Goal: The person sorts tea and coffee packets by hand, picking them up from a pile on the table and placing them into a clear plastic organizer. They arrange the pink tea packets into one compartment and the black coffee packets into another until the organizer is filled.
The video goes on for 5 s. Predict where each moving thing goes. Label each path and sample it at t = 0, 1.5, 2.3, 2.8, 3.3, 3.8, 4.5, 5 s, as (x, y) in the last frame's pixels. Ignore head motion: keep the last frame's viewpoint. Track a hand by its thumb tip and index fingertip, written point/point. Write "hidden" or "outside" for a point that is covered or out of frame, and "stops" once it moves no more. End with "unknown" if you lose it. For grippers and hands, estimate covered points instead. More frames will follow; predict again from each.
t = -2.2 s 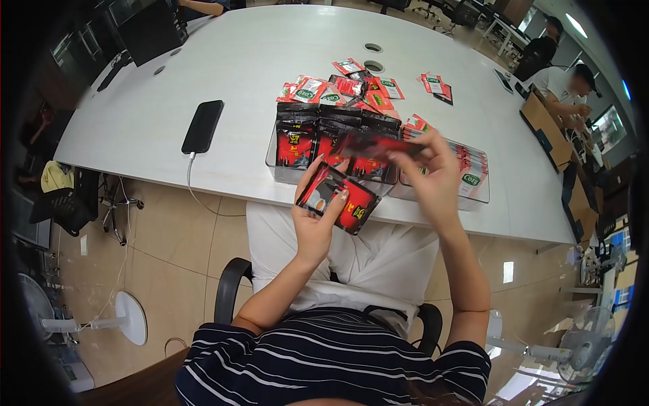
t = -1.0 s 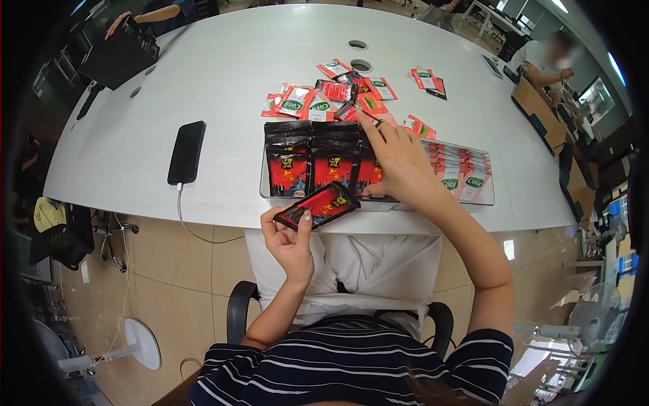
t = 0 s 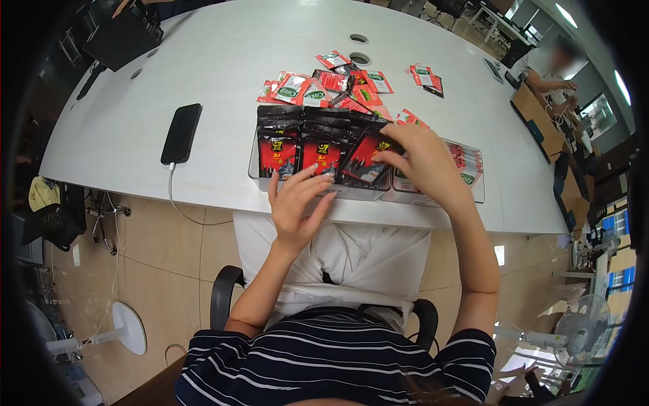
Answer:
right hand: (380, 158)/(387, 137) (367, 179)/(360, 105) unknown

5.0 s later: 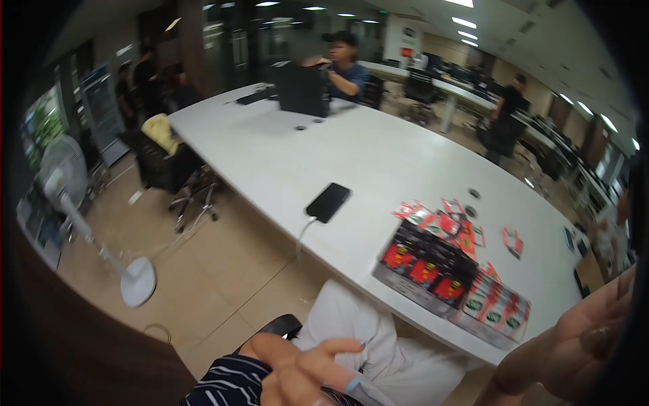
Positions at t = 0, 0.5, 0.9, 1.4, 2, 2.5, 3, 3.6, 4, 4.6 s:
pink Cozy tea packet: (492, 274) (492, 274) (492, 274) (492, 274) (492, 274) (492, 274) (490, 271) (485, 240) (488, 246) (505, 256)
pink Cozy tea packet: (478, 235) (478, 235) (478, 235) (478, 235) (478, 235) (478, 235) (478, 235) (480, 230) (486, 239) (503, 252)
left hand: outside outside/(204, 385) (428, 290)/(437, 271) (450, 314)/(454, 302) stops

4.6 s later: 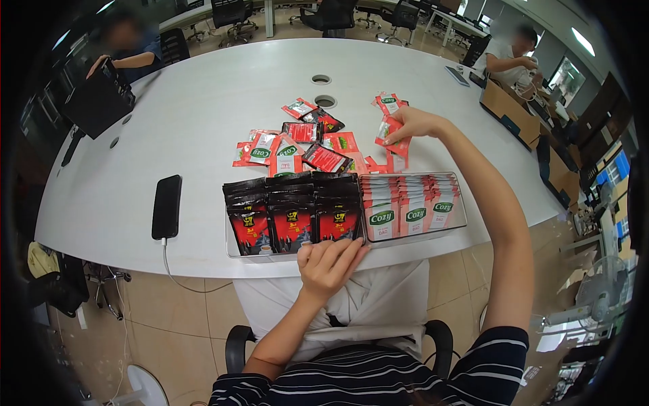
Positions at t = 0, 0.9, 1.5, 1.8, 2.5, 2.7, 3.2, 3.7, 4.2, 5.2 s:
pink Cozy tea packet: (392, 135) (393, 157) (387, 222) (379, 270) (389, 219) (402, 212) (412, 221) (376, 215) stops
pink Cozy tea packet: (398, 162) (396, 165) (359, 241) (322, 240) (315, 252) (313, 252) (310, 252) (304, 255) (310, 250) (355, 273)
pink Cozy tea packet: (387, 132) hidden hidden (354, 255) (347, 265) (345, 265) (339, 265) (333, 267) (336, 266) (380, 293)
left hand: (361, 247)/(357, 241) (361, 247)/(357, 241) (341, 267)/(354, 240) (317, 256)/(327, 239) (310, 269)/(316, 250) (307, 269)/(312, 249) (307, 269)/(310, 248) (300, 271)/(302, 251) (310, 265)/(313, 247) (351, 287)/(356, 269)
right hand: (387, 143)/(394, 137) (396, 170)/(397, 156) (389, 261)/(383, 251) (386, 272)/(376, 261) (400, 216)/(402, 202) (413, 215)/(411, 205) (431, 219)/(425, 209) (376, 227)/(376, 197) (436, 331)/(439, 331) (409, 403)/(413, 396)

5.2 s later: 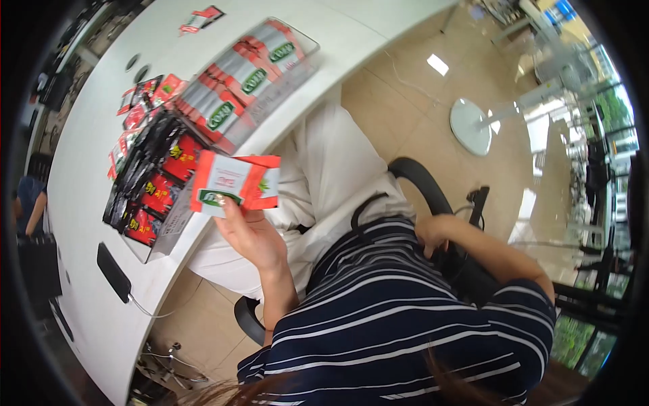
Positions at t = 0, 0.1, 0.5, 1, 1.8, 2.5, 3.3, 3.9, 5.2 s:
pink Cozy tea packet: (223, 186) (228, 178) (216, 172) (222, 155) (244, 79) (238, 82) stops
pink Cozy tea packet: (261, 183) (273, 176) (252, 177) (235, 171) (229, 157) (239, 147) (280, 48) (283, 57) (262, 42)
left hand: (219, 204)/(218, 181) (225, 198)/(224, 176) (220, 184)/(206, 171) (239, 164)/(216, 153) (221, 153)/(203, 146) (230, 160)/(222, 150) (235, 132)/(226, 101) (218, 122)/(200, 55) (193, 387)/outside
right hand: (429, 260)/(429, 249) (428, 260)/(429, 250) (401, 235)/(401, 227) (242, 139)/(235, 108) (260, 84)/(244, 69) (256, 87)/(225, 69) (278, 48)/(268, 34) (289, 63)/(223, 38) unknown

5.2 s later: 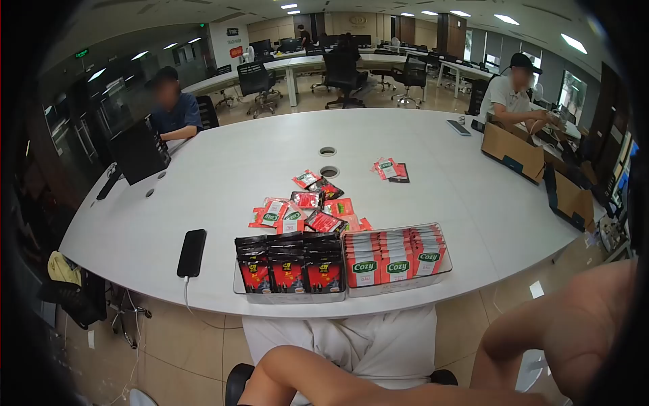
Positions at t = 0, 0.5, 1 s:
left hand: (323, 396)/(342, 395) outside unknown

